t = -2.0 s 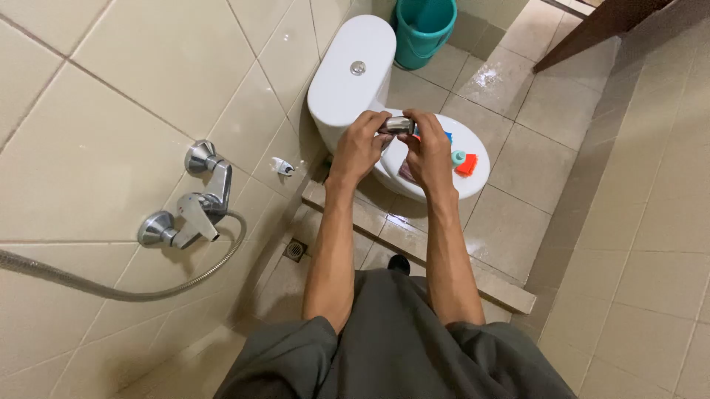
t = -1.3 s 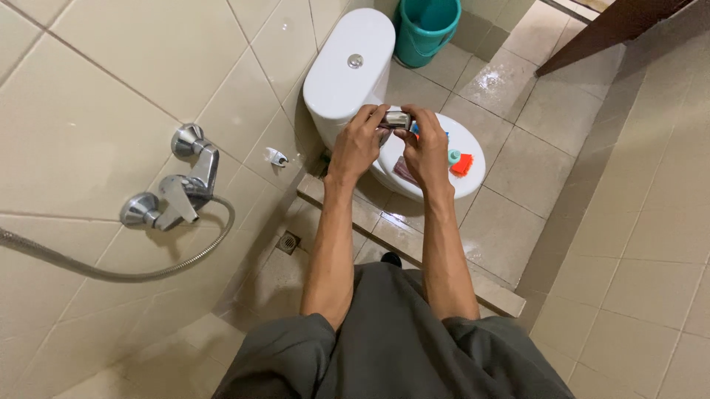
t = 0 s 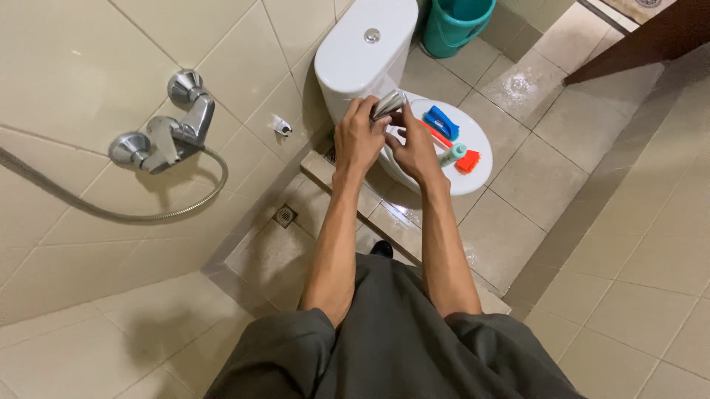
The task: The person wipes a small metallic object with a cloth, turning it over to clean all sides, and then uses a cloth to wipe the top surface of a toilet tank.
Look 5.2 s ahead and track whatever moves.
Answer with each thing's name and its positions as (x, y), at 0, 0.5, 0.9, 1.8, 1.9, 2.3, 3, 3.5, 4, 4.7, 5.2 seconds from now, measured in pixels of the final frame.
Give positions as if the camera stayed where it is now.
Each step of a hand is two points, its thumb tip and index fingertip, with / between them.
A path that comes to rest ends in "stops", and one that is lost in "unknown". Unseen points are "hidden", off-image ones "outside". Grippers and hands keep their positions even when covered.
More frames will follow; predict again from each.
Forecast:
chrome handheld bidet sprayer: (388, 104) (370, 83) (359, 73) (342, 64) (341, 66) (337, 65) (341, 66) (351, 68) (366, 76) (363, 93) (346, 85)
left hand: (388, 119)/(379, 103) (377, 94)/(359, 88) (365, 93)/(351, 64) (348, 72)/(337, 64) (348, 74)/(335, 65) (340, 76)/(331, 67) (345, 75)/(338, 70) (354, 75)/(346, 72) (370, 84)/(359, 81) (368, 102)/(356, 96) (352, 92)/(342, 86)
right hand: (384, 133)/(394, 100) (362, 117)/(367, 90) (356, 108)/(357, 77) (345, 87)/(341, 95) (344, 88)/(341, 98) (339, 82)/(340, 95) (343, 78)/(344, 97) (354, 80)/(353, 102) (369, 89)/(368, 109) (369, 108)/(369, 127) (352, 99)/(354, 119)

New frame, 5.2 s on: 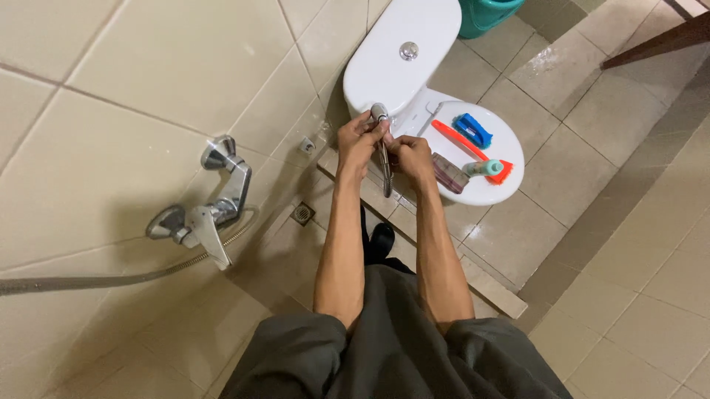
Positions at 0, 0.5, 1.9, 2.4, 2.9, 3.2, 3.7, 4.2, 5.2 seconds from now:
chrome handheld bidet sprayer: (379, 114) (375, 89) (425, 36) (430, 28) (430, 19) (432, 20) (433, 25) (431, 25) (425, 35)
left hand: (387, 123)/(373, 111) (379, 100)/(367, 90) (428, 46)/(415, 43) (434, 38)/(417, 35) (437, 27)/(419, 25) (438, 28)/(420, 26) (439, 33)/(422, 32) (438, 34)/(420, 32) (431, 43)/(414, 40)
right hand: (387, 133)/(387, 153) (379, 107)/(378, 129) (429, 51)/(423, 74) (436, 44)/(431, 67) (437, 36)/(434, 58) (438, 36)/(435, 57) (441, 39)/(437, 60) (439, 39)/(437, 58) (432, 49)/(428, 71)

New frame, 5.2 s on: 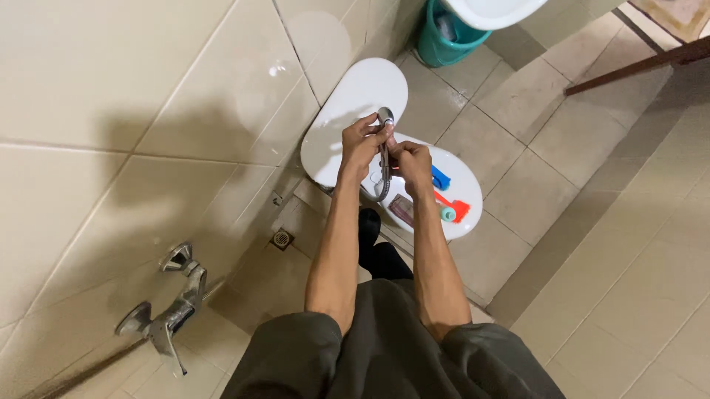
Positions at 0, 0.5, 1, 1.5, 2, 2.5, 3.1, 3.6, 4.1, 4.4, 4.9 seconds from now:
chrome handheld bidet sprayer: (386, 117) (371, 130) (340, 149) (336, 177) (337, 206) (366, 230) (389, 277) (384, 298) (357, 295) (342, 291) (321, 291)
left hand: (391, 128)/(377, 116) (374, 141)/(363, 128) (344, 159)/(336, 144) (341, 186)/(332, 169) (345, 217)/(332, 195) (362, 249)/(360, 222) (381, 288)/(386, 273) (377, 299)/(385, 282) (345, 295)/(361, 284) (332, 291)/(341, 275) (311, 292)/(309, 274)
right hand: (391, 136)/(389, 154) (373, 151)/(369, 165) (343, 170)/(342, 185) (339, 199)/(339, 211) (344, 231)/(342, 239) (361, 256)/(360, 238) (382, 292)/(383, 275) (384, 309)/(389, 295) (353, 306)/(367, 291) (337, 304)/(353, 293) (315, 306)/(331, 296)

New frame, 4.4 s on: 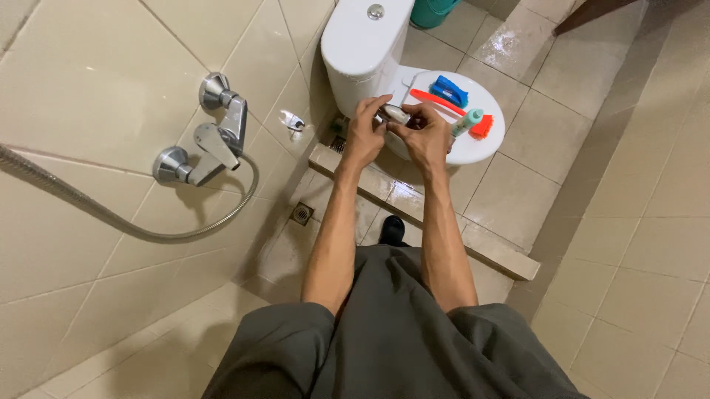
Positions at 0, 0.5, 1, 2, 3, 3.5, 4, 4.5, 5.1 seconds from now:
chrome handheld bidet sprayer: (394, 114) (374, 119) (367, 116) (362, 122) (347, 130) (341, 128) (329, 125) (314, 127) (326, 99)
left hand: (383, 128)/(390, 97) (363, 132)/(361, 103) (358, 132)/(355, 103) (362, 142)/(343, 113) (348, 147)/(328, 121) (344, 147)/(323, 119) (333, 143)/(309, 115) (323, 142)/(296, 114) (339, 111)/(308, 93)
right hand: (392, 125)/(405, 110) (371, 128)/(384, 118) (367, 128)/(380, 116) (368, 134)/(373, 121) (356, 147)/(343, 121) (352, 144)/(342, 118) (339, 137)/(327, 116) (328, 138)/(317, 117) (345, 107)/(328, 88)

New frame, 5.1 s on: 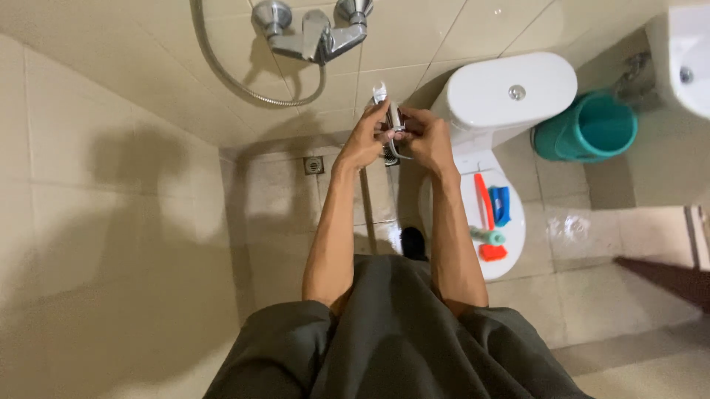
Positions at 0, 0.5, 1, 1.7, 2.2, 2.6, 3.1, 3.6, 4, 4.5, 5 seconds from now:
chrome handheld bidet sprayer: (394, 117) (432, 135) (446, 143) (429, 118) (419, 106) (412, 107) (408, 104) (404, 105) (401, 105) (402, 101) (401, 99)
left hand: (393, 135)/(389, 100) (426, 148)/(415, 115) (439, 153)/(429, 120) (424, 132)/(418, 103) (411, 119)/(410, 96) (405, 118)/(403, 99) (401, 115)/(400, 95) (396, 117)/(397, 94) (395, 118)/(395, 97) (393, 123)/(398, 103) (395, 116)/(394, 100)
right hand: (398, 136)/(403, 111) (434, 152)/(435, 127) (451, 157)/(443, 129) (430, 132)/(428, 106) (419, 120)/(418, 95) (412, 121)/(410, 96) (409, 116)/(405, 93) (405, 116)/(402, 95) (404, 116)/(400, 96) stops

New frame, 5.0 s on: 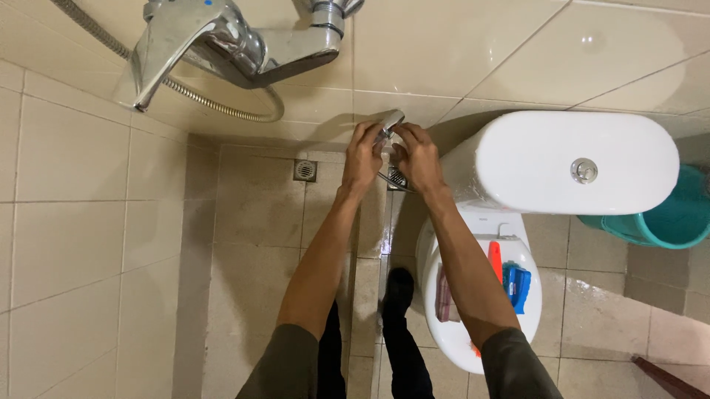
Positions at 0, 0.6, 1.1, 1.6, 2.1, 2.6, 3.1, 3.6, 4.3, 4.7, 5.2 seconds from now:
chrome handheld bidet sprayer: (389, 124) (390, 120) (361, 137) stops
left hand: (379, 143)/(383, 121) (379, 146)/(383, 124) (384, 168)/(383, 130) (389, 187)/(390, 147) (438, 261)/(448, 208) (428, 276)/(462, 218) (351, 311)/(400, 275) outside (367, 362)/(416, 364) (366, 304)/(403, 306) (368, 279)/(397, 281)
right hand: (398, 148)/(394, 127) (394, 150)/(392, 123) (401, 161)/(412, 120) (432, 183)/(470, 128) (517, 270)/(618, 211) (500, 307)/(642, 279) (394, 354)/(520, 384) outside (361, 397)/outside (362, 338)/(400, 363) (365, 304)/(394, 316)

